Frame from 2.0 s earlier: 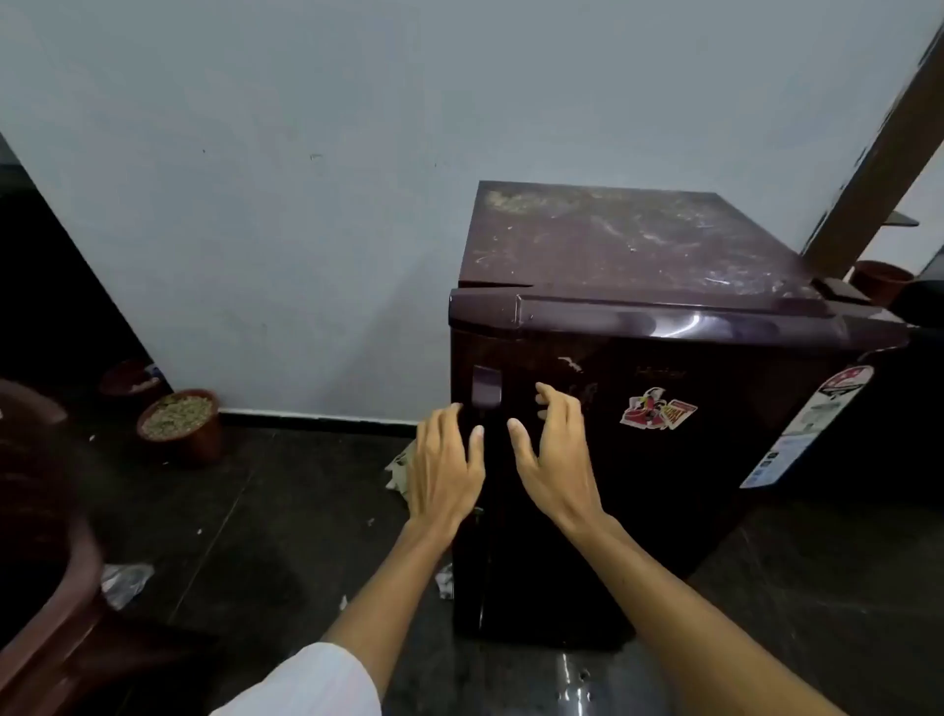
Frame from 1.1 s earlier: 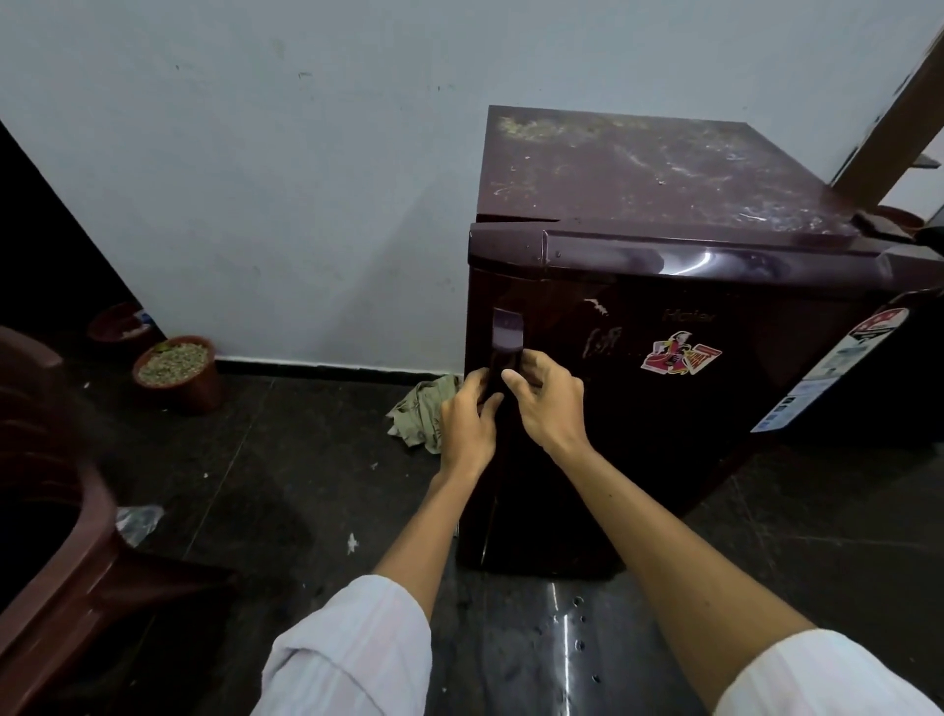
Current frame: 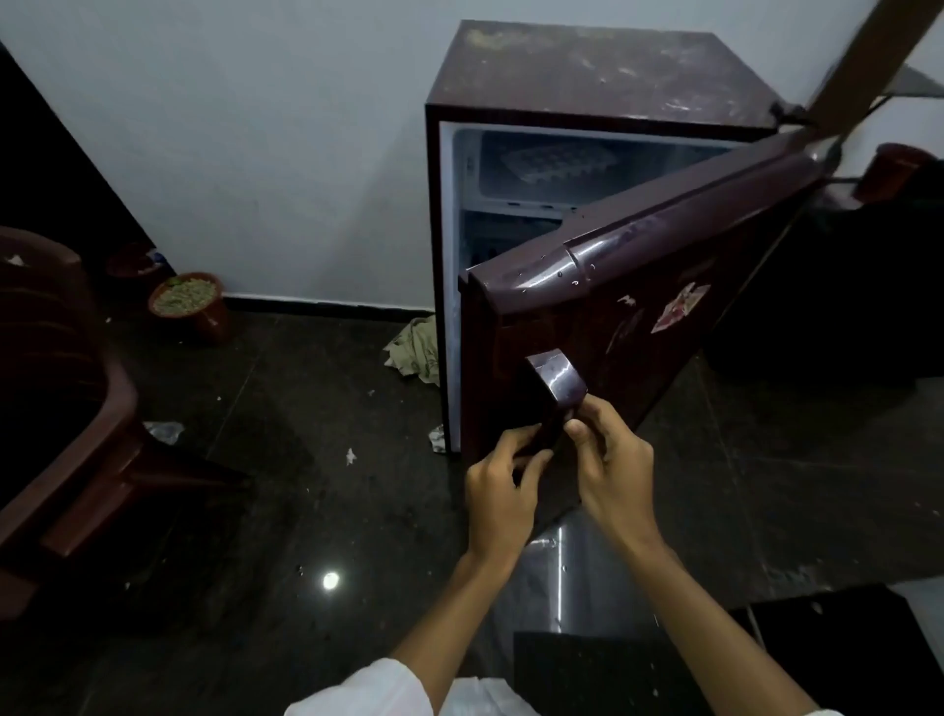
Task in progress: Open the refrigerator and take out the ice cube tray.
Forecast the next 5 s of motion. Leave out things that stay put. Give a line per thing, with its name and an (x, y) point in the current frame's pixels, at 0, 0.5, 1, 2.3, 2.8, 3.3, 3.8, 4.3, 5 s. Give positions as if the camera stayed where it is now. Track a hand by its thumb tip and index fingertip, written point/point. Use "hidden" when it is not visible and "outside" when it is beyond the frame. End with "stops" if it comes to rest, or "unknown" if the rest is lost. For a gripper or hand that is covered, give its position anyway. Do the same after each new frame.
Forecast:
maroon refrigerator door: (627, 332) (674, 380) (664, 336) stops
white ice cube tray: (558, 161) (558, 161) (558, 161) (558, 163) (556, 167) (560, 177) (559, 204) (546, 250) (590, 401)
left hand: (543, 450)/(536, 425) (658, 598)/(674, 575) (604, 497)/(623, 482) (543, 175)/(531, 159) (527, 173)/(527, 176) (513, 191)/(518, 189) (508, 219)/(507, 197) (490, 243)/(489, 226) (557, 348)/(569, 346)
right hand: (572, 422)/(567, 396) (686, 597)/(704, 590) (621, 583)/(626, 559) (584, 162)/(603, 143) unknown

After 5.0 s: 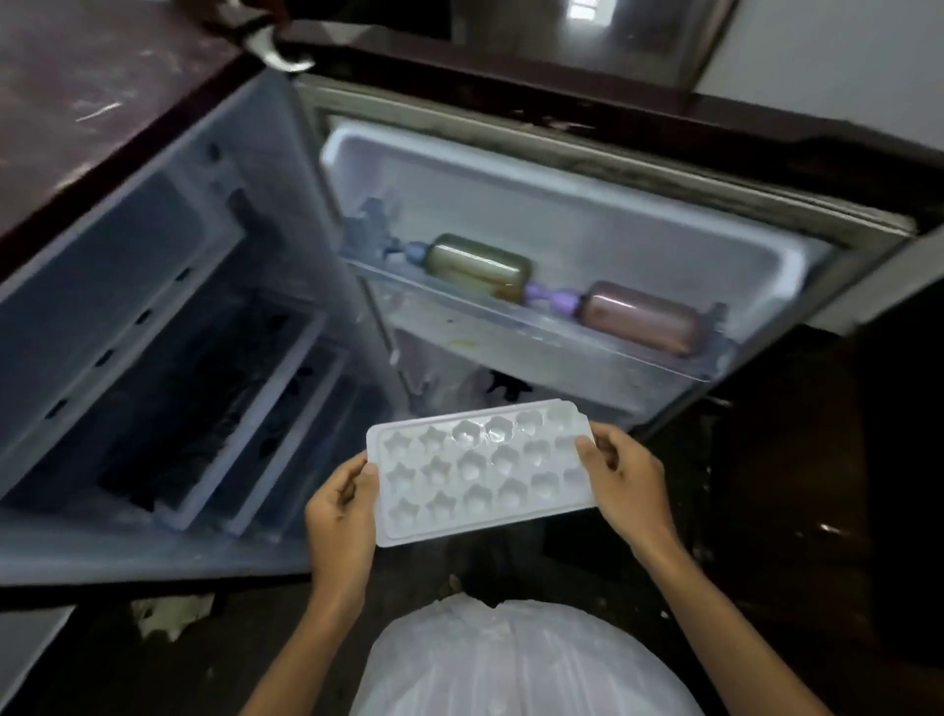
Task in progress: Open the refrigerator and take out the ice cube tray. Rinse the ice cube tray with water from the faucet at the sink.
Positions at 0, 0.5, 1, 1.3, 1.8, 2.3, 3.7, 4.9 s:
white ice cube tray: (482, 471) outside outside outside outside outside outside outside
left hand: (372, 467)/(379, 451) (708, 468)/(711, 451) outside outside outside outside outside outside
right hand: (581, 438)/(573, 427) (941, 538)/(929, 519) outside outside outside outside outside outside

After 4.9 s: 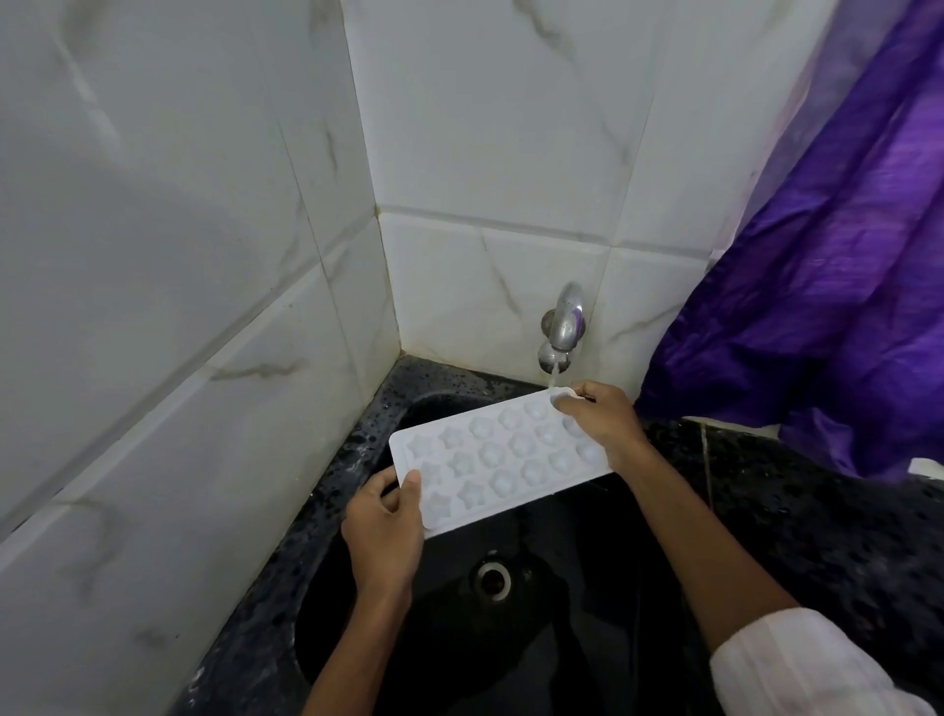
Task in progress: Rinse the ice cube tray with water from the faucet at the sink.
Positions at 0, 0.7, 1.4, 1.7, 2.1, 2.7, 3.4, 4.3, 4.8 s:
white ice cube tray: (499, 459) (484, 452) (476, 448) (473, 449) (473, 445) (477, 435) (478, 435) (506, 445) (502, 452)
left hand: (413, 471)/(415, 467) (399, 473)/(403, 474) (405, 468)/(410, 468) (399, 468)/(403, 467) (403, 468)/(405, 465) (403, 456)/(407, 455) (405, 460)/(410, 458) (436, 464)/(445, 462) (435, 468)/(444, 469)
right hand: (552, 397)/(558, 407) (552, 385)/(550, 376) (537, 420)/(541, 400) (536, 421)/(540, 404) (535, 415)/(539, 397) (539, 447)/(553, 411) (542, 445)/(554, 405) (538, 418)/(541, 394) (532, 423)/(538, 400)

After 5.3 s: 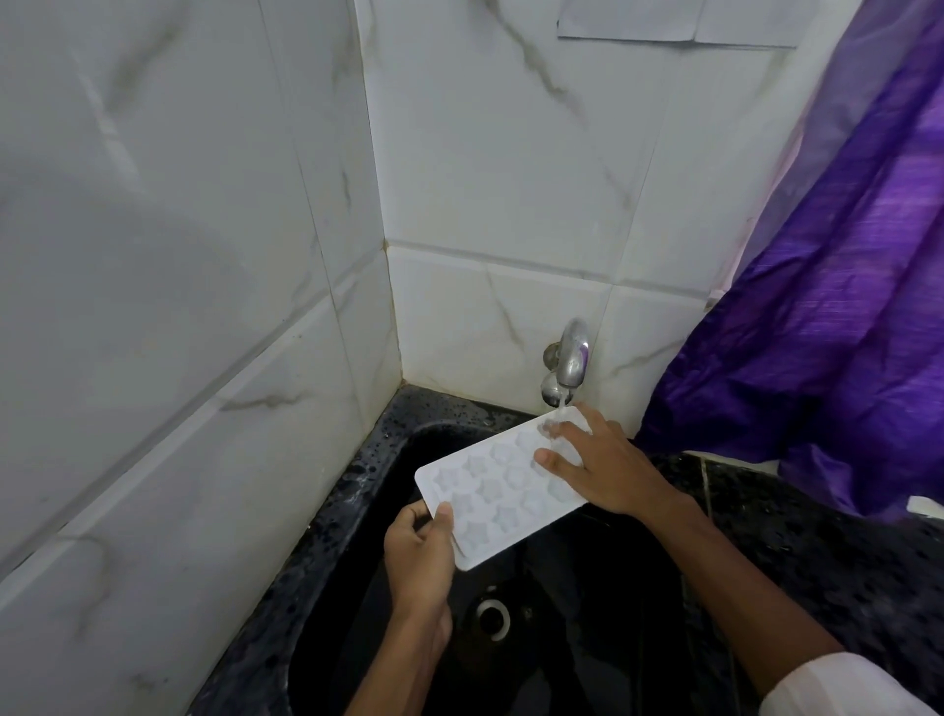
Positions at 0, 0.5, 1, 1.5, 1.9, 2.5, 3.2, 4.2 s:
white ice cube tray: (507, 484) (503, 476) (501, 468) (496, 467) (499, 467) (491, 460) (507, 473) (525, 478)
left hand: (446, 504)/(452, 506) (434, 494)/(439, 493) (431, 490)/(437, 489) (425, 488)/(431, 487) (426, 490)/(430, 488) (419, 484)/(421, 482) (436, 489)/(440, 488) (461, 487)/(464, 486)
right hand: (539, 453)/(544, 433) (544, 472)/(544, 448) (538, 453)/(542, 437) (546, 465)/(561, 444) (555, 473)/(555, 458) (541, 470)/(545, 453) (545, 458)/(555, 434) (542, 460)/(542, 443)

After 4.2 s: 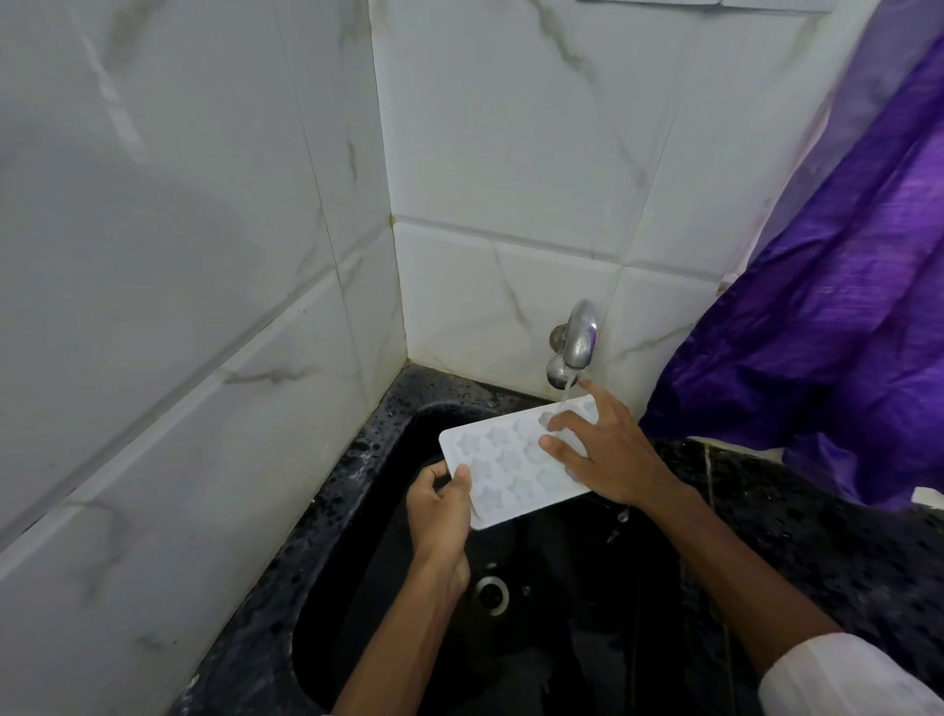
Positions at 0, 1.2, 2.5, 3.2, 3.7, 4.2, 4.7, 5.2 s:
white ice cube tray: (528, 459) (525, 459) (524, 440) (524, 443) (514, 433) (516, 432) (519, 439) (519, 444)
left hand: (463, 466)/(467, 465) (458, 464)/(460, 462) (453, 447)/(457, 444) (455, 451)/(458, 450) (442, 443)/(445, 440) (444, 441)/(448, 437) (446, 447)/(450, 444) (440, 452)/(444, 449)
right hand: (545, 441)/(546, 425) (545, 439)/(551, 421) (541, 444)/(546, 427) (548, 444)/(549, 430) (552, 467)/(557, 441) (551, 461)/(554, 446) (551, 458)/(555, 452) (588, 427)/(596, 413)

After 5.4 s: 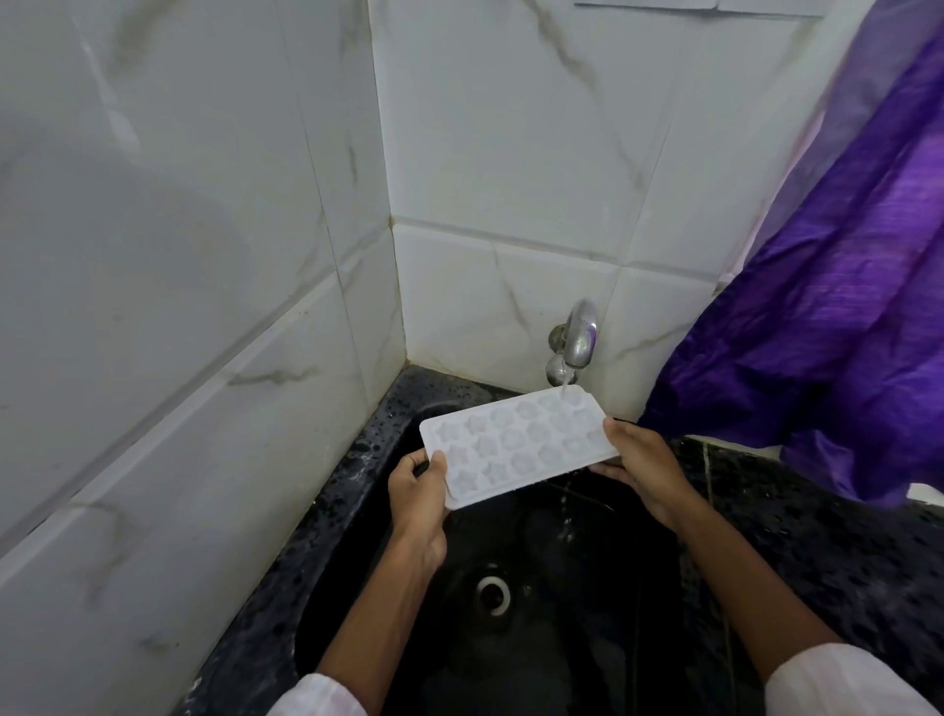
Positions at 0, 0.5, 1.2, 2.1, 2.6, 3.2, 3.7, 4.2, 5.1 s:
white ice cube tray: (518, 444) (515, 446) (518, 481) (533, 482) (535, 498) (527, 548) (505, 543) (516, 498) (497, 499)
left hand: (439, 453)/(444, 453) (434, 448)/(442, 449) (433, 485)/(436, 470) (428, 491)/(438, 477) (432, 506)/(438, 492) (504, 570)/(515, 568) (450, 535)/(471, 529) (435, 505)/(445, 497) (423, 508)/(439, 494)
right hand: (603, 422)/(586, 427) (598, 437)/(587, 436) (596, 503)/(599, 486) (619, 501)/(623, 501) (621, 520)/(632, 524) (522, 649)/(528, 612) (604, 506)/(608, 499) (600, 459)/(599, 444) (572, 463)/(554, 445)

